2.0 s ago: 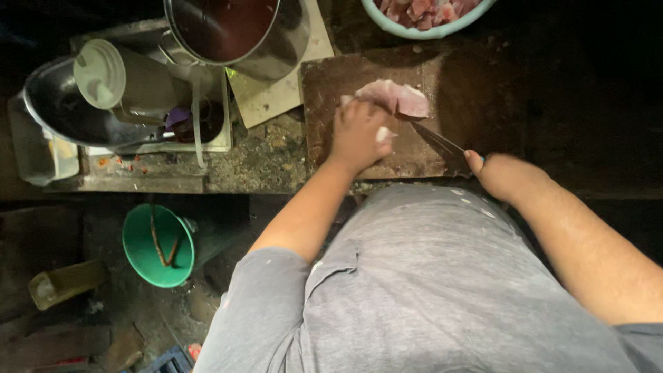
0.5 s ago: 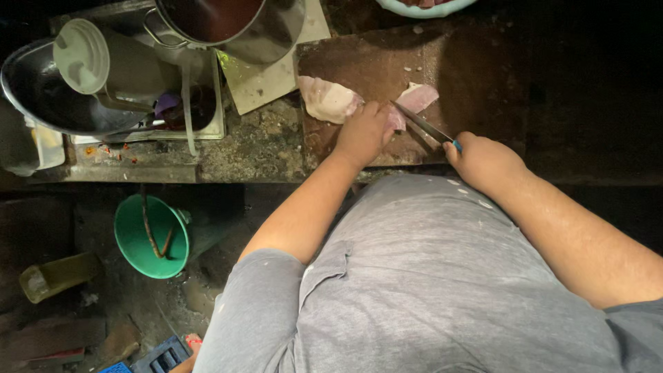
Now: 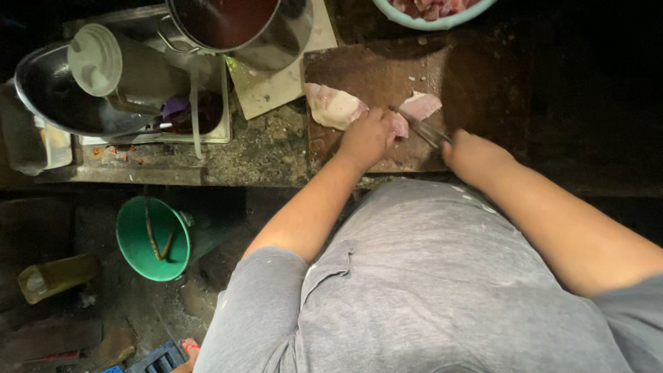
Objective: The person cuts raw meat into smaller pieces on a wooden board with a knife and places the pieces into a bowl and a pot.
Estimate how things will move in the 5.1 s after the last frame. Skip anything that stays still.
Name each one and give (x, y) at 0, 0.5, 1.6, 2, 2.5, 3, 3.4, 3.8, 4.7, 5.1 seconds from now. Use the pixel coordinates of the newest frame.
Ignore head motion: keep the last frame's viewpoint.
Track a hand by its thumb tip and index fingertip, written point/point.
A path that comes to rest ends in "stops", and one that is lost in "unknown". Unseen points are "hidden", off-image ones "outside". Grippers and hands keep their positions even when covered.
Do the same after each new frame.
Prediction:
kitchen knife with blue handle: (427, 130) (443, 128) (443, 137) (430, 142) (414, 132) (441, 152) (463, 151) (476, 141) (472, 141) (463, 130)
pink piece of meat: (398, 124) (384, 112) (403, 103) (403, 102) (403, 102) (404, 103) (404, 103) (403, 99) (417, 89) (404, 105)
left hand: (390, 136)/(389, 118) (384, 118)/(384, 109) (389, 120)/(384, 117) (391, 123)/(387, 120) (392, 119)/(387, 121) (391, 118)/(387, 116) (423, 13)/outside (392, 79)/(387, 66) (410, 88)/(409, 82) (398, 103)/(398, 100)
right hand: (445, 147)/(460, 150) (461, 147)/(477, 156) (456, 163)/(453, 131) (445, 164)/(436, 135) (424, 146)/(414, 120) (467, 175)/(455, 147) (479, 173)/(477, 141) (488, 169)/(494, 142) (482, 167)/(489, 142) (474, 159)/(478, 130)

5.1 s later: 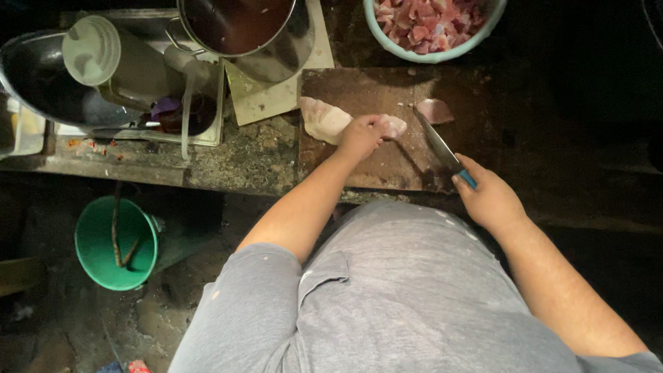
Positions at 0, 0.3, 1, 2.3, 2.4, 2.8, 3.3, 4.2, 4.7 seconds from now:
kitchen knife with blue handle: (445, 151) (449, 155) (427, 153) (419, 163) (417, 163) (415, 164) (406, 162) (448, 171) (429, 165)
left hand: (387, 124)/(386, 121) (385, 125)/(385, 119) (383, 134)/(381, 124) (384, 142)/(381, 138) (381, 143)/(382, 139) (380, 144)/(380, 142) (379, 140)/(374, 140) (405, 121)/(399, 114) (391, 141)/(386, 138)
right hand: (454, 179)/(459, 153) (460, 179)/(459, 147) (437, 178)/(435, 149) (434, 190)/(428, 162) (434, 192)/(426, 163) (429, 189)/(422, 161) (417, 180)/(409, 156) (458, 200)/(457, 169) (443, 194)/(439, 166)

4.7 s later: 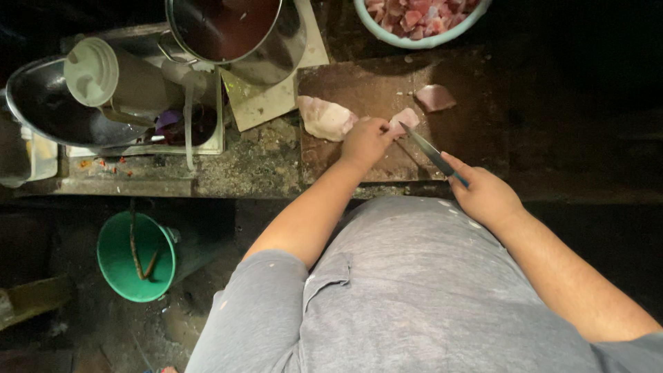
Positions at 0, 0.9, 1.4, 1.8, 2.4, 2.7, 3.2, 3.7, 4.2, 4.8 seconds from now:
kitchen knife with blue handle: (433, 153) (406, 134) (431, 166) (445, 165) (441, 158) (436, 154) (423, 149) (412, 141) (450, 163) (433, 146)
left hand: (392, 132)/(387, 130) (394, 133)/(384, 134) (387, 133)/(394, 116) (391, 132)/(396, 120) (387, 135)/(394, 119) (385, 133)/(387, 124) (388, 135)/(388, 130) (379, 129)/(384, 125) (398, 131)/(403, 126) (396, 131)/(391, 125)
right hand: (451, 181)/(444, 152) (419, 154)/(412, 127) (458, 197)/(446, 166) (464, 193)/(456, 163) (454, 184)/(454, 156) (449, 178)/(459, 176) (441, 173)/(452, 173) (432, 162)/(435, 157) (465, 185)/(474, 182) (450, 172)/(462, 174)

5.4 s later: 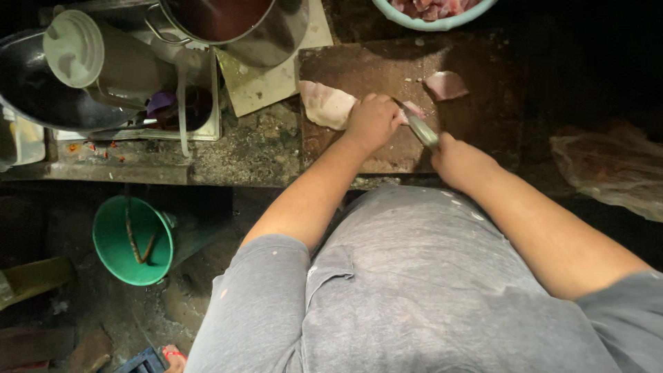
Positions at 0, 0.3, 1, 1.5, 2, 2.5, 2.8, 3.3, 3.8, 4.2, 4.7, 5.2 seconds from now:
kitchen knife with blue handle: (421, 127) (426, 139) (442, 153) (423, 150) (437, 169) (435, 150) (416, 133) (446, 166) (462, 164) (466, 169) (464, 165) (462, 161)
pink piece of meat: (410, 112) (415, 115) (402, 128) (403, 126) (406, 130) (408, 129) (406, 130) (401, 127) (401, 127) (412, 129) (402, 123) hidden
left hand: (400, 121)/(394, 120) (396, 111)/(391, 107) (407, 132)/(394, 132) (395, 134)/(389, 134) (387, 131)/(392, 118) (406, 134)/(401, 130) (406, 135)/(398, 129) (388, 118)/(391, 97) (373, 138)/(360, 103) (413, 137)/(415, 106) (401, 120)/(405, 116) outside
right hand: (436, 153)/(445, 151) (445, 166)/(452, 162) (459, 179)/(469, 178) (438, 171)/(446, 169) (459, 188)/(468, 188) (452, 174)/(461, 176) (430, 153)/(437, 152) (467, 188)/(477, 188) (478, 187)/(488, 184) (482, 193)/(490, 191) (479, 189)/(487, 185) (474, 183)/(483, 177)

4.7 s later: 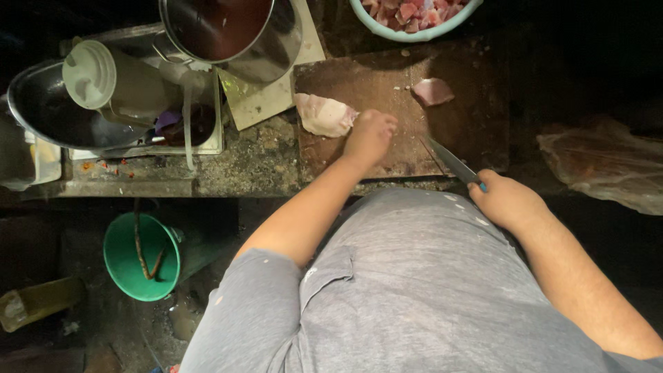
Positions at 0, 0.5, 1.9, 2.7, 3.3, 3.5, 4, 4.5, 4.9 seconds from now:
kitchen knife with blue handle: (456, 165) (453, 161) (453, 160) (449, 150) (419, 149) (415, 150) (408, 147) (410, 149) (433, 151)
pink wedge of meat: (433, 91) (433, 91) (373, 127) (399, 128) (398, 120) stops
left hand: (392, 125)/(396, 121) outside (370, 126)/(368, 122) (394, 124)/(394, 120) (388, 141)/(382, 125) (388, 134)/(382, 129) (387, 135)/(380, 134) (375, 116)/(375, 106) (394, 131)/(393, 121)
right hand: (471, 187)/(480, 183) (466, 181)/(476, 176) (464, 180)/(476, 170) (459, 176)/(463, 163) (445, 182)/(437, 158) (438, 179)/(429, 157) (432, 174)/(422, 152) (445, 181)/(428, 157) (454, 185)/(448, 161)

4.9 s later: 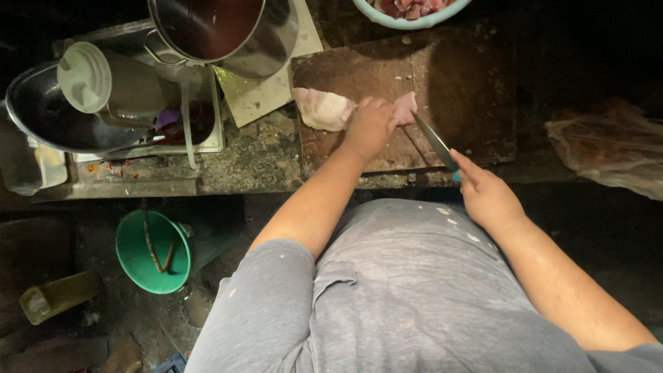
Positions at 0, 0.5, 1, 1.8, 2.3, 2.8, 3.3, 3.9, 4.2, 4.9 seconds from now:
kitchen knife with blue handle: (437, 144) (428, 142) (405, 115) (439, 154) (440, 157) (462, 159) (451, 142) (427, 135) (407, 118) (435, 133)
pink wedge of meat: (404, 109) (410, 109) (410, 107) (412, 109) (412, 109) (411, 116) (398, 117) (399, 121) (399, 122) (395, 116)
left hand: (397, 122)/(395, 112) (397, 125)/(393, 122) (397, 123)/(394, 120) (393, 126)/(387, 103) (386, 29)/outside (408, 120)/(414, 105) (394, 112)/(397, 103) (395, 120)/(396, 111) (395, 122)/(395, 111) (385, 119)/(384, 110)
right hand: (460, 178)/(453, 153) (450, 173)/(443, 148) (429, 145)/(418, 116) (465, 183)/(453, 157) (467, 184)/(454, 157) (489, 189)/(482, 166) (474, 176)/(466, 148) (451, 159)/(439, 135) (442, 143)/(425, 121) (457, 165)/(451, 139)

